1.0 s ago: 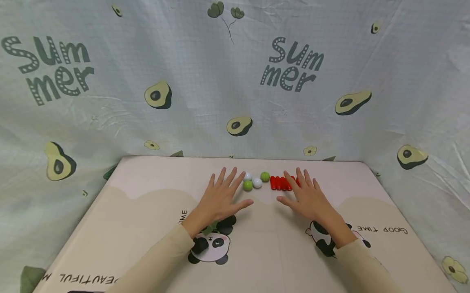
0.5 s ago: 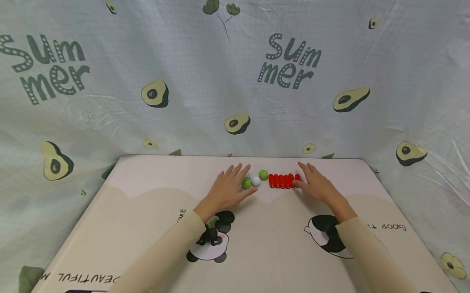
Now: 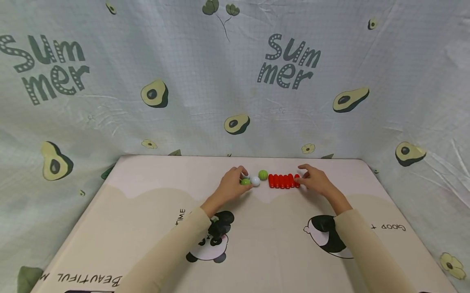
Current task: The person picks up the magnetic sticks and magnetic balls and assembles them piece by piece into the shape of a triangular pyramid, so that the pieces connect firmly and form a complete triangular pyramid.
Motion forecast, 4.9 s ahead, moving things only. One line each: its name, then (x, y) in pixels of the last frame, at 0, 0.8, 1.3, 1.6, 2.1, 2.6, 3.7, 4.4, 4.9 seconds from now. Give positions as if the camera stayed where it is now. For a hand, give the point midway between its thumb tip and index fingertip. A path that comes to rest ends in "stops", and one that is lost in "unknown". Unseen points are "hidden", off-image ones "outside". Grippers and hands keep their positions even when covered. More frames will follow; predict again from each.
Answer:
green magnetic ball: (245, 181) (247, 182) (242, 182) (239, 185) (230, 198) (228, 211) (232, 218) stops
red magnetic stick: (297, 181) (300, 180) (297, 176) (288, 180) (265, 199) (253, 215) (246, 218) stops
left hand: (247, 181) (245, 183) (241, 182) (236, 185) (227, 197) (227, 208) (230, 216) (231, 221) (231, 222)
right hand: (294, 174) (296, 177) (293, 175) (282, 181) (261, 200) (249, 215) (244, 220) stops

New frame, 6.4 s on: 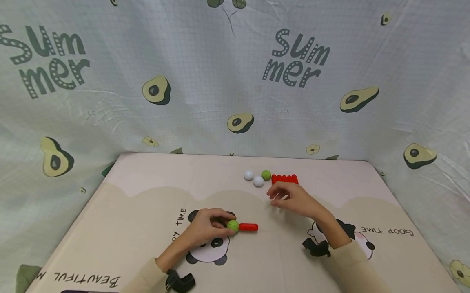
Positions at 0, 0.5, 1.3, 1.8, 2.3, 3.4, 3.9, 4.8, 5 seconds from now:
green magnetic ball: (266, 175) (266, 175) (266, 175) (266, 174) (271, 171) (266, 220) (263, 226) stops
right hand: (267, 200) (286, 177) (263, 172) (263, 174) (267, 171) (261, 221) (258, 228) stops

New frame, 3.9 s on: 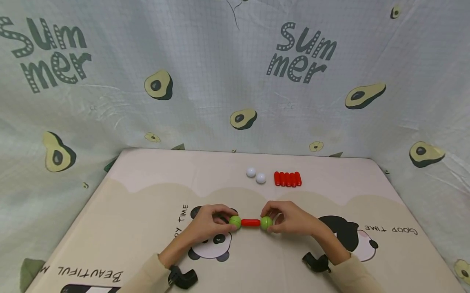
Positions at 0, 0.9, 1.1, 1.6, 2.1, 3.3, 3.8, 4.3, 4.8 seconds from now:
right hand: (261, 224) (260, 225) (260, 225) (260, 226) (267, 215) (294, 172) stops

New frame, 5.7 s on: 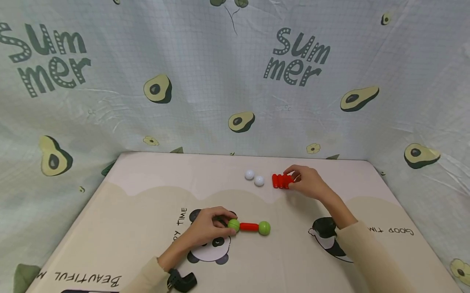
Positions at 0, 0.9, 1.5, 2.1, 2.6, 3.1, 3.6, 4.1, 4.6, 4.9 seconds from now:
red magnetic stick: (289, 179) (271, 202) (269, 208) (268, 210) (268, 210) (269, 212) (266, 216) (266, 216) (263, 213) (261, 212)
right hand: (284, 180) (269, 202) (267, 205) (267, 206) (266, 205) (266, 207) (263, 209) (262, 208) (259, 207) (257, 209)

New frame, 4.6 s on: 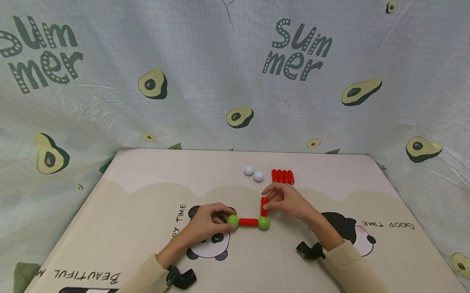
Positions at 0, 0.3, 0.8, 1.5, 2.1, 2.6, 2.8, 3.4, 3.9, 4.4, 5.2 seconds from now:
red magnetic stick: (264, 207) (262, 205) (259, 208) (256, 212) stops
white magnetic ball: (258, 176) (258, 176) (258, 176) (258, 176) (258, 176) (258, 176) (258, 176) (257, 178) (257, 177) (256, 179) (253, 194)
right hand: (260, 201) (258, 202) (257, 206) (255, 211) (256, 208) (259, 183) (259, 176) (253, 176) (252, 178) (252, 180) (248, 193)

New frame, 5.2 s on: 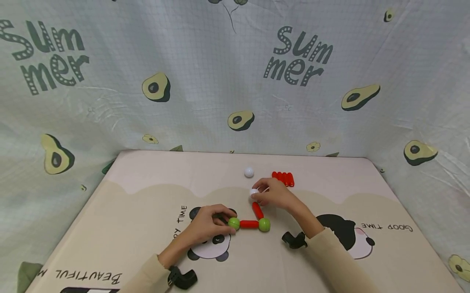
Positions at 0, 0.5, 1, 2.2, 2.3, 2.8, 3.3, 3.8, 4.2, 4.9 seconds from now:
white magnetic ball: (254, 194) (252, 196) (251, 197) (247, 200) stops
right hand: (249, 193) (247, 195) (247, 196) (246, 200) (247, 200) (270, 179) (292, 172) (287, 177) (288, 180) (291, 181)

